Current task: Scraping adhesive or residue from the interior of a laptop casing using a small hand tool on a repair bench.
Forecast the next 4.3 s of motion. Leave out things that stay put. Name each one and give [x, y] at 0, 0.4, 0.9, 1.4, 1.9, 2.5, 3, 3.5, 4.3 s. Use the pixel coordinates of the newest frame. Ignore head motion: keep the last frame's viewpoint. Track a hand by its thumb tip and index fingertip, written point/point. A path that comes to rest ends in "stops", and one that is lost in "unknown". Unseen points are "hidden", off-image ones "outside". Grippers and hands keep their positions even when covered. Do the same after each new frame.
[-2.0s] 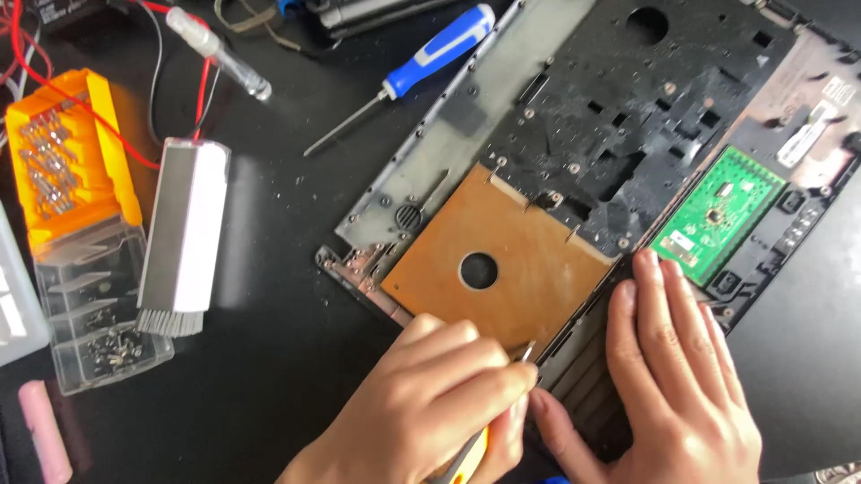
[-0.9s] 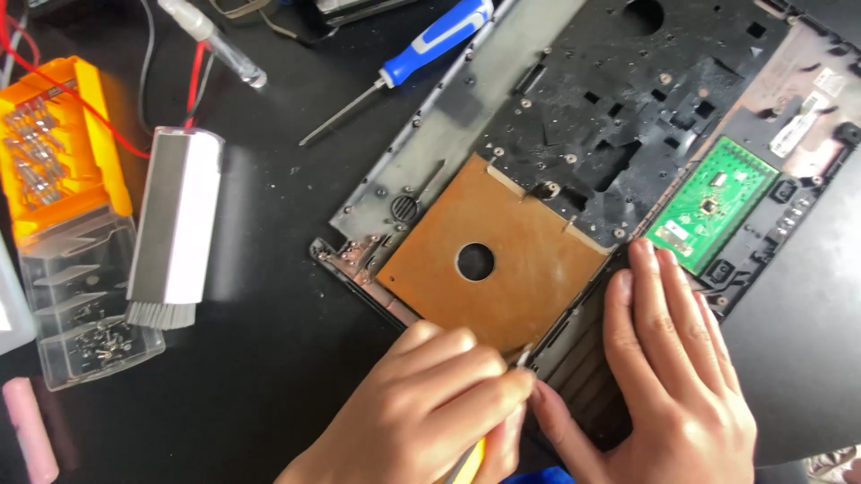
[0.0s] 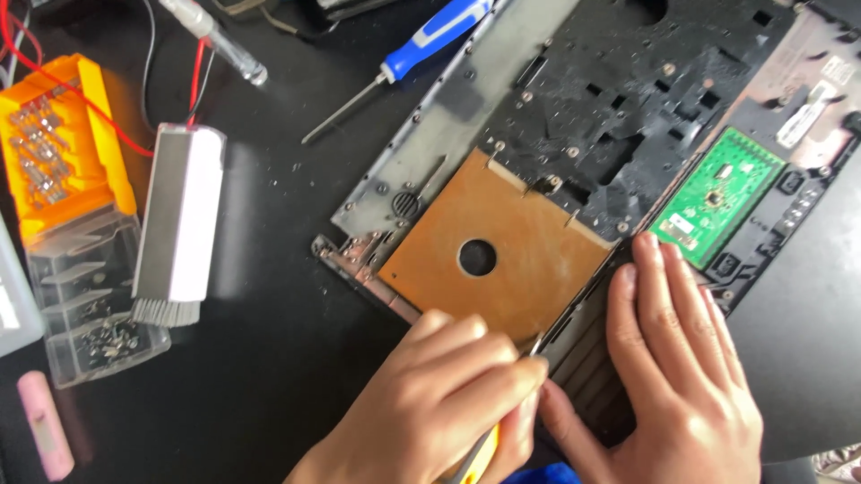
yellow utility knife: [490, 436] [479, 448] [486, 431] [477, 436] [487, 419] [486, 420] [505, 413] [502, 410] [500, 399]
left hand: [536, 376]/[536, 374] [522, 401]/[533, 388] [532, 369]/[537, 369] [523, 379]/[528, 378] [532, 367]/[538, 360] [529, 369]/[535, 364] [549, 358]/[557, 358] [545, 360]/[555, 355] [544, 350]/[552, 349]

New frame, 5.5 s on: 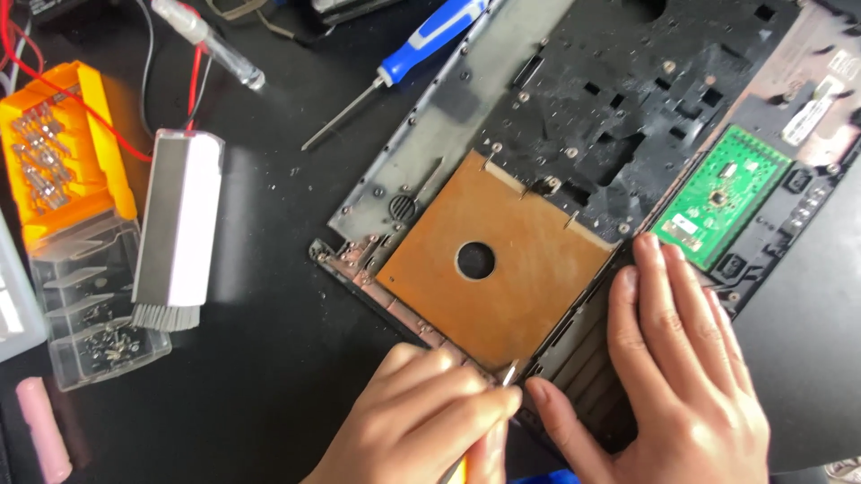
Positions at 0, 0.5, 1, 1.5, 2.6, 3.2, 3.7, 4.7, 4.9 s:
yellow utility knife: [461, 460] [457, 457] [460, 447] [450, 447] [450, 438] [471, 431] [483, 413] [462, 456] [462, 466]
left hand: [501, 416]/[510, 408] [497, 412]/[509, 395] [501, 402]/[510, 386] [495, 396]/[502, 384] [491, 386]/[497, 381] [510, 375]/[523, 370] [528, 364]/[542, 361] [497, 395]/[508, 405] [480, 403]/[504, 419]

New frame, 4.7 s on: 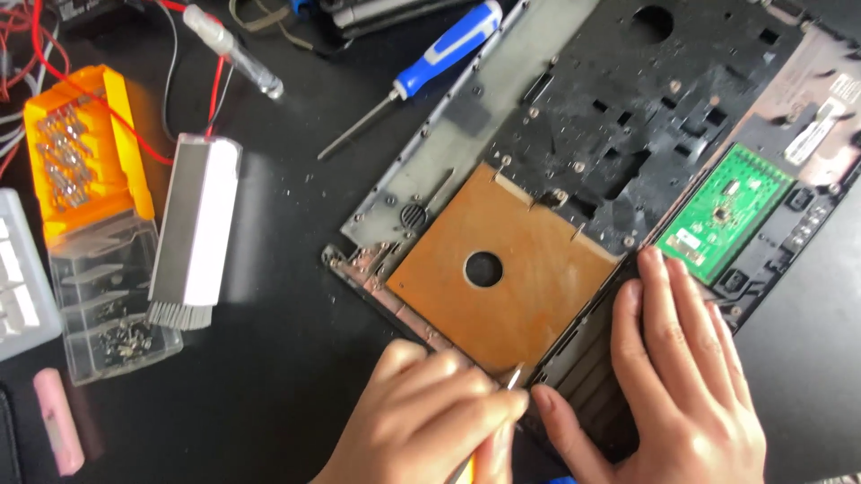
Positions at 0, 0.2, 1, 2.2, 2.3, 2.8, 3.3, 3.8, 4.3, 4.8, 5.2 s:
yellow utility knife: [467, 463] [466, 473] [474, 467] [475, 474] [479, 468] [473, 470] [403, 465] [372, 457] [355, 431] [361, 402] [364, 425]
laptop casing with copper plate: [605, 196] [605, 196] [605, 196] [605, 196] [605, 196] [605, 196] [605, 196] [605, 196] [621, 207] [675, 290] [655, 322]
left hand: [502, 403]/[512, 413] [485, 411]/[508, 427] [510, 409]/[525, 413] [488, 424]/[516, 426] [508, 420]/[528, 416] [506, 411]/[530, 407] [426, 422]/[458, 393] [382, 406]/[412, 378] [377, 390]/[394, 360] [394, 354]/[409, 322] [379, 385]/[399, 348]
right hand: [543, 376]/[618, 287] [539, 378]/[617, 285] [542, 377]/[615, 285] [539, 377]/[613, 287] [544, 378]/[616, 286] [543, 377]/[614, 287] [545, 411]/[611, 295] [658, 317]/[682, 220] [774, 235]/[789, 176] [810, 354]/[855, 379] [711, 347]/[711, 300]

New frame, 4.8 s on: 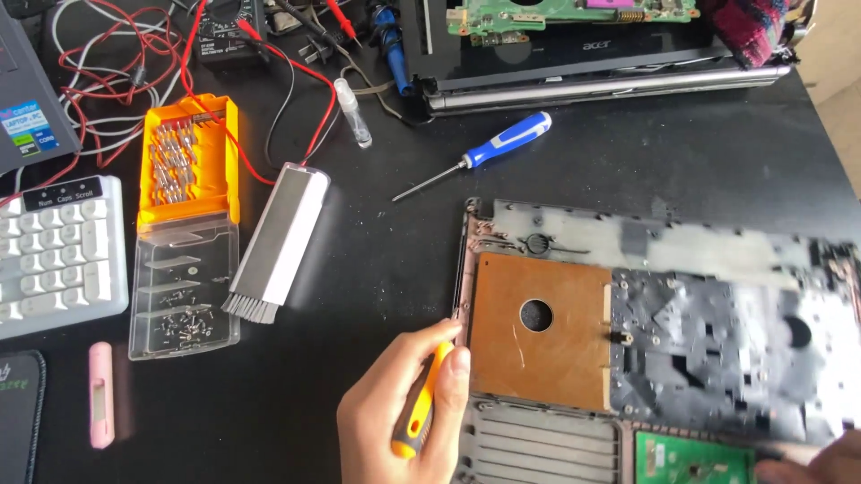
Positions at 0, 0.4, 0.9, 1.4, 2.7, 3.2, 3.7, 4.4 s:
yellow utility knife: [424, 397] [413, 422] [465, 419] [461, 427] [456, 420] [450, 432] [451, 426] [451, 442]
laptop casing with copper plate: [659, 358] [646, 377] stops
left hand: [459, 360]/[465, 338] [432, 388]/[445, 363] [460, 405]/[471, 405] [465, 396]/[474, 396] [468, 375]/[476, 379] [460, 391]/[469, 389] [463, 382]/[470, 381] [460, 405]/[470, 406]
right hand: [765, 440]/[803, 468] [685, 415]/[686, 373] [548, 432]/[631, 316] [539, 431]/[626, 307] [541, 437]/[633, 302] stops

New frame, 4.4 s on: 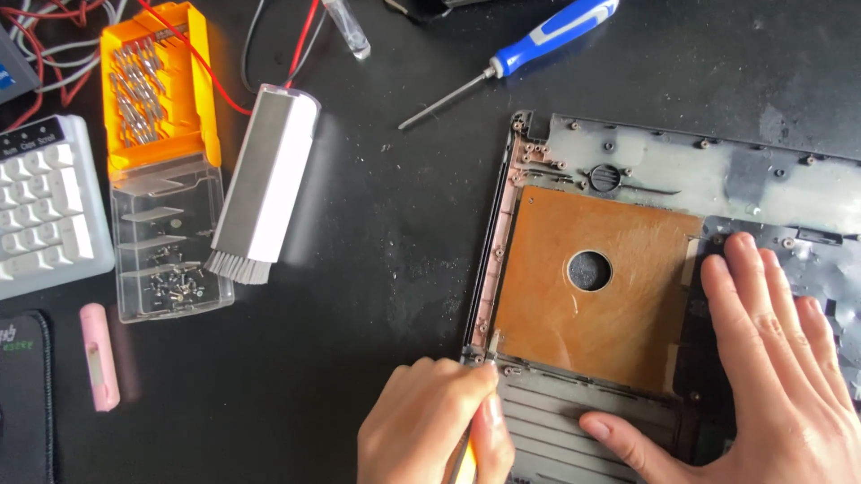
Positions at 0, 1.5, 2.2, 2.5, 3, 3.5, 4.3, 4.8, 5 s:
yellow utility knife: [472, 433] [470, 439] [468, 451] [465, 452] [461, 450] [466, 448] [480, 448] [485, 447] [480, 453]
left hand: [483, 390]/[497, 388] [487, 392]/[500, 387] [484, 403]/[496, 394] [477, 408]/[493, 396] [475, 407]/[487, 395] [482, 408]/[496, 398] [493, 406]/[508, 399] stops

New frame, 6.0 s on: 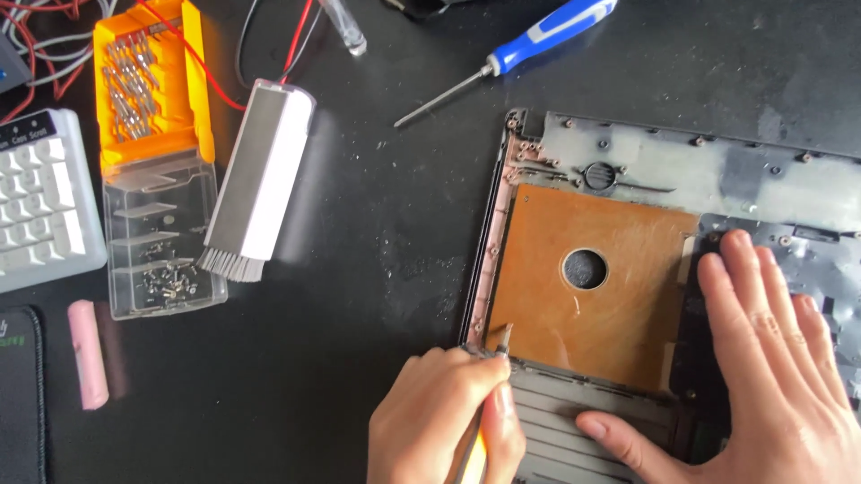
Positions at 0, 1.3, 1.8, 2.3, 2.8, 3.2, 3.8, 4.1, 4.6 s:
yellow utility knife: [480, 428] [454, 473] [467, 471] [476, 475] [479, 474] [477, 473] [479, 474] [464, 473] [454, 474]
laptop casing with copper plate: [718, 346] [764, 312] [754, 309] stops
left hand: [497, 382]/[509, 376] [492, 454]/[500, 467] [508, 456]/[498, 462] [513, 454]/[491, 472] [516, 468]/[502, 466] [509, 455]/[489, 473] [519, 456]/[506, 469] [506, 453]/[489, 468] [501, 452]/[492, 465]
right hand: [580, 416]/[714, 256] [645, 450]/[708, 239] [652, 455]/[700, 240] stops

